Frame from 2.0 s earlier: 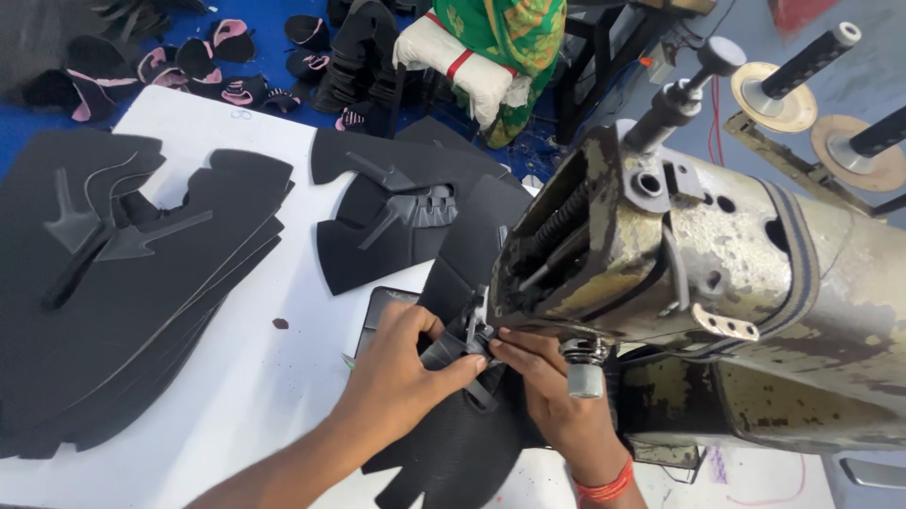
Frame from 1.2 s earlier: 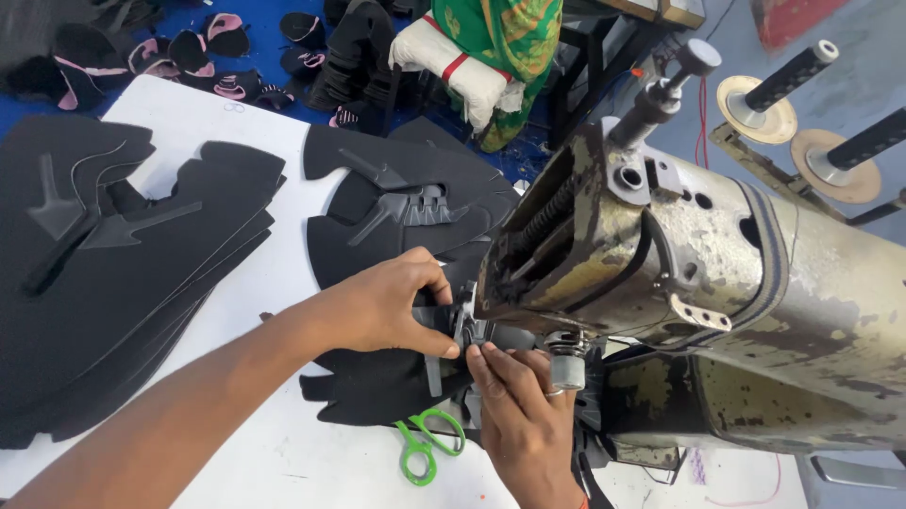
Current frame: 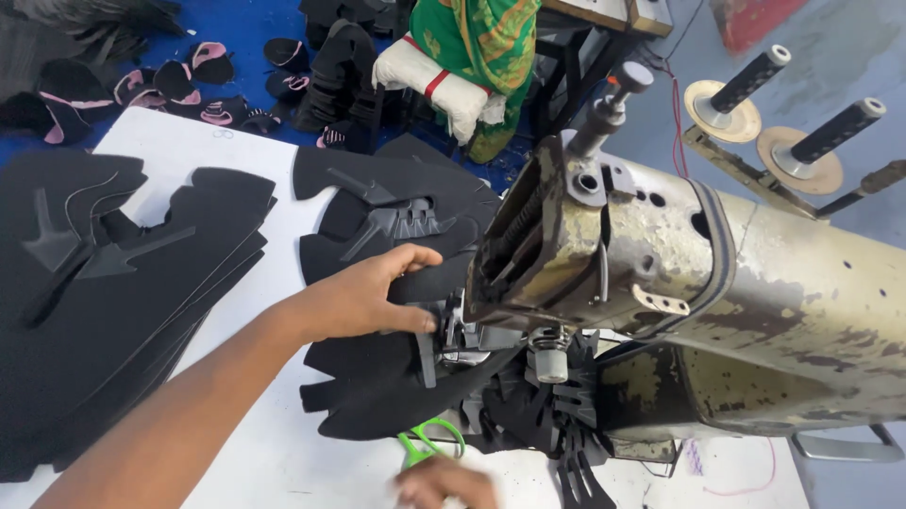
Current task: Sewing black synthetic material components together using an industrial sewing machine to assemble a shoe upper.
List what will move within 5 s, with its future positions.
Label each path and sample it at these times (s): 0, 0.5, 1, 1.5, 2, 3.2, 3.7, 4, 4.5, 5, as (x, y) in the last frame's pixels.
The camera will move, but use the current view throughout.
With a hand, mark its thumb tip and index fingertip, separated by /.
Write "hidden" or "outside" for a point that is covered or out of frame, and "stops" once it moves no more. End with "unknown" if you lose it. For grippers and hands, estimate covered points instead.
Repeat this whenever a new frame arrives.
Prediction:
black shoe upper with grey overlay: (432, 336) (458, 342) (451, 336) (436, 324) (440, 332) (441, 323) (448, 343) (428, 349) (434, 357) (443, 329)
left hand: (432, 334)/(439, 271) (438, 348)/(434, 322) (439, 347)/(439, 334) (427, 337)/(431, 322) (434, 346)/(438, 332) (437, 333)/(438, 314) (427, 339)/(423, 314) (463, 379)/(462, 369) (460, 373)/(471, 368) (433, 340)/(429, 333)
right hand: (425, 471)/(422, 472) (494, 449)/(535, 407) (536, 405)/(617, 373) (489, 382)/(460, 337) (497, 382)/(469, 339) (504, 389)/(475, 337) (540, 415)/(560, 380) (591, 355)/(593, 357) (603, 325)/(599, 308) (557, 403)/(578, 366)

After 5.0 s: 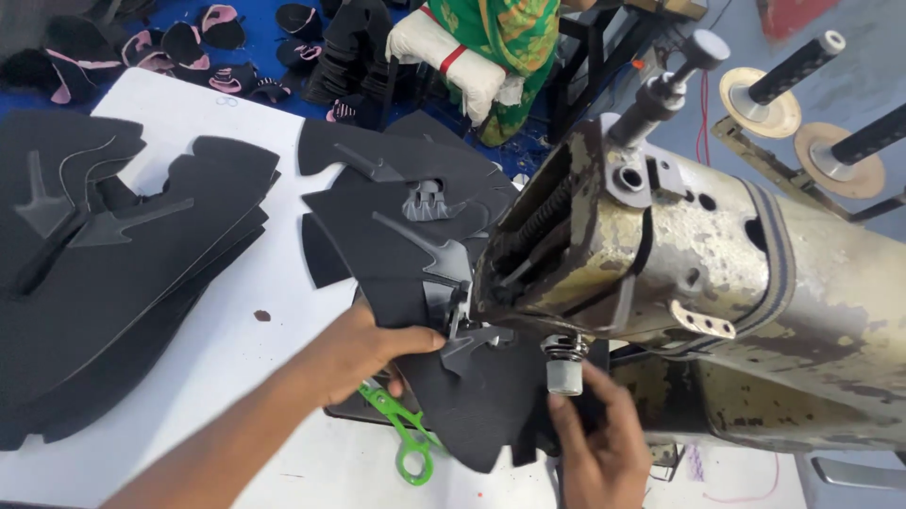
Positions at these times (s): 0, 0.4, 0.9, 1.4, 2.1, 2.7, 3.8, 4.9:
black shoe upper with grey overlay: (446, 320) (455, 317) (459, 320) (490, 373) (443, 364) (428, 373) (427, 373) (424, 381)
left hand: (435, 331)/(431, 323) (439, 326)/(440, 326) (435, 319)/(437, 323) (446, 345)/(440, 277) (442, 349)/(434, 298) (429, 352)/(427, 303) (435, 344)/(430, 303) (436, 349)/(426, 309)
right hand: (559, 403)/(583, 365) (527, 422)/(547, 390) (549, 388)/(549, 364) (453, 459)/(461, 445) (476, 365)/(474, 344) (463, 375)/(464, 349) (461, 368)/(461, 345) (469, 382)/(458, 354)

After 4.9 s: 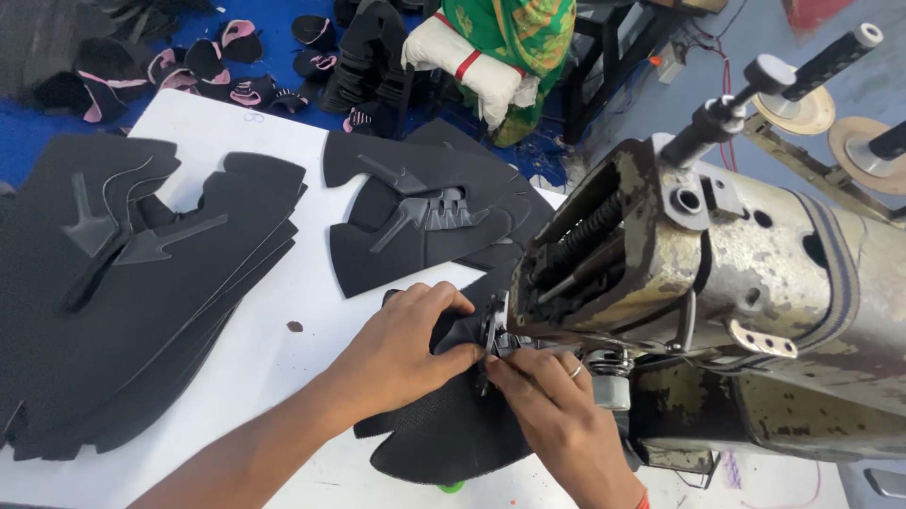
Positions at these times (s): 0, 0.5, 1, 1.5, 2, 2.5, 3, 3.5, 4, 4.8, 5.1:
black shoe upper with grey overlay: (464, 389) (465, 388) (479, 387) (487, 390) (494, 386) (487, 388) (476, 367) (475, 365) (493, 361) (505, 343) (503, 328)
left hand: (476, 356)/(462, 315) (474, 357)/(464, 319) (482, 360)/(465, 315) (489, 370)/(460, 321) (493, 369)/(464, 318) (486, 360)/(462, 310) (479, 351)/(480, 296) (473, 348)/(476, 293) (476, 311)/(475, 285) (476, 352)/(465, 303) (488, 354)/(461, 298)
right hand: (510, 389)/(499, 361) (499, 387)/(489, 362) (553, 360)/(553, 333) (522, 369)/(522, 339) (526, 369)/(524, 343) (518, 369)/(520, 342) (519, 361)/(528, 341) (516, 357)/(522, 338) unknown

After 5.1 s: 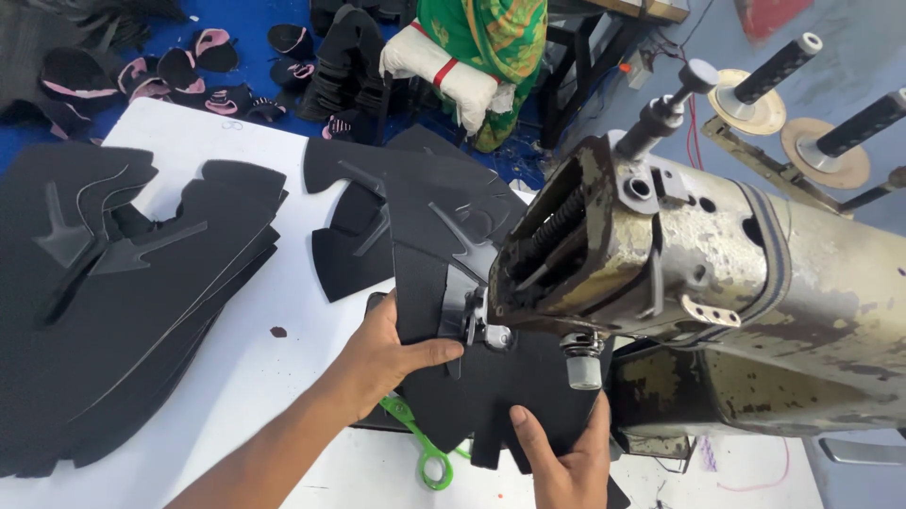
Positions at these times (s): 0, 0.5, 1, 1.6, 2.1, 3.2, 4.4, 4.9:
black shoe upper with grey overlay: (474, 325) (474, 320) (473, 318) (452, 323) (425, 330) (465, 302) (474, 312) (467, 314)
left hand: (459, 349)/(435, 298) (457, 344)/(434, 296) (454, 342)/(421, 295) (435, 335)/(435, 314) (470, 378)/(460, 384) (457, 344)/(432, 286) (462, 351)/(475, 303) (455, 330)/(478, 305)
right hand: (518, 408)/(557, 373) (509, 413)/(552, 376) (508, 409)/(549, 378) (540, 386)/(588, 339) (549, 350)/(559, 348) (518, 414)/(531, 383) (505, 427)/(516, 392) (505, 425)/(516, 390)

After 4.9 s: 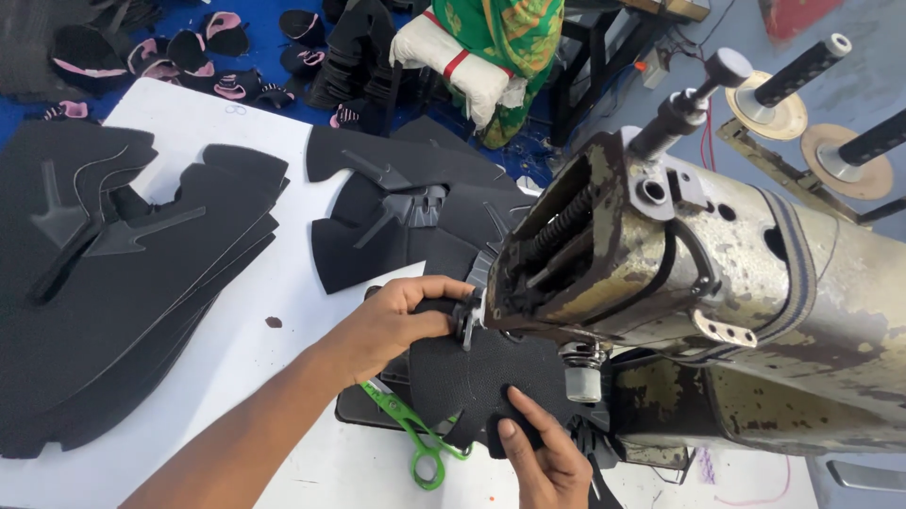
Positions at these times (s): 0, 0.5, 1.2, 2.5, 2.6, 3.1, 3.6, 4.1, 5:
black shoe upper with grey overlay: (470, 314) (471, 312) (363, 294) (393, 422) (390, 424) (382, 429) (382, 434) (370, 445) (361, 455)
left hand: (456, 331)/(481, 306) (455, 326)/(482, 302) (415, 382)/(402, 313) (378, 409)/(361, 448) (379, 412)/(363, 451) (378, 470)/(367, 473) (375, 437)/(371, 456) (313, 419)/(291, 408) (306, 438)/(285, 419)
right hand: (504, 430)/(517, 394) (506, 428)/(518, 394) (554, 353)/(550, 344) (425, 457)/(442, 411) (426, 455)/(440, 412) (421, 440)/(434, 407) (409, 470)/(443, 404) (424, 489)/(457, 409) (421, 489)/(465, 408)

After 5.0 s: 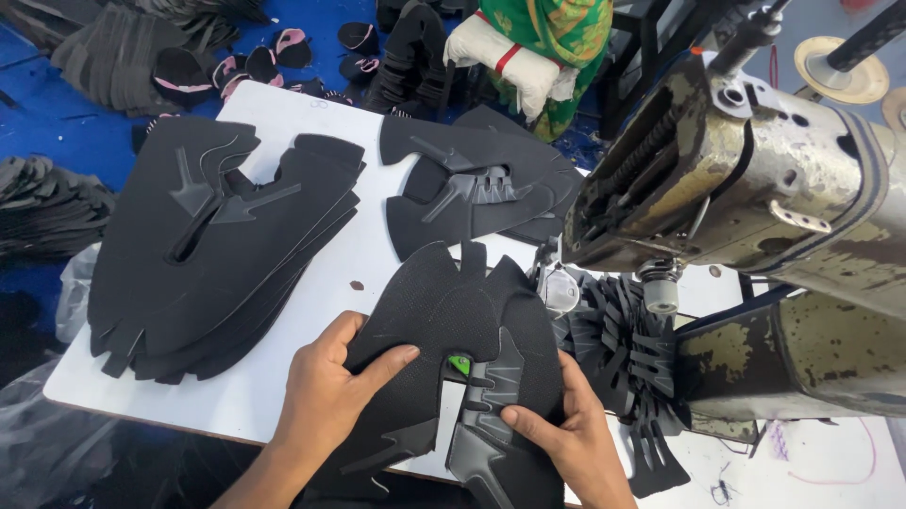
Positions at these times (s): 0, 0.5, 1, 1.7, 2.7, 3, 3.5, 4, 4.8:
black shoe upper with grey overlay: (453, 379) (457, 378) (457, 377) (456, 377) (459, 372) (458, 371) (444, 348) (434, 343) (428, 341)
left hand: (411, 355)/(389, 345) (413, 353)/(384, 352) (410, 353)/(382, 361) (404, 356)/(384, 341) (469, 393)/(473, 379) (467, 389)/(469, 373) (465, 387)/(451, 333) (450, 371)/(448, 333) (433, 386)/(445, 343)
right hand: (507, 411)/(540, 348) (508, 414)/(532, 350) (507, 411)/(529, 350) (500, 412)/(519, 349) (504, 396)/(516, 350) (510, 391)/(517, 346) (506, 395)/(511, 359) (497, 438)/(511, 396) (490, 448)/(505, 411)

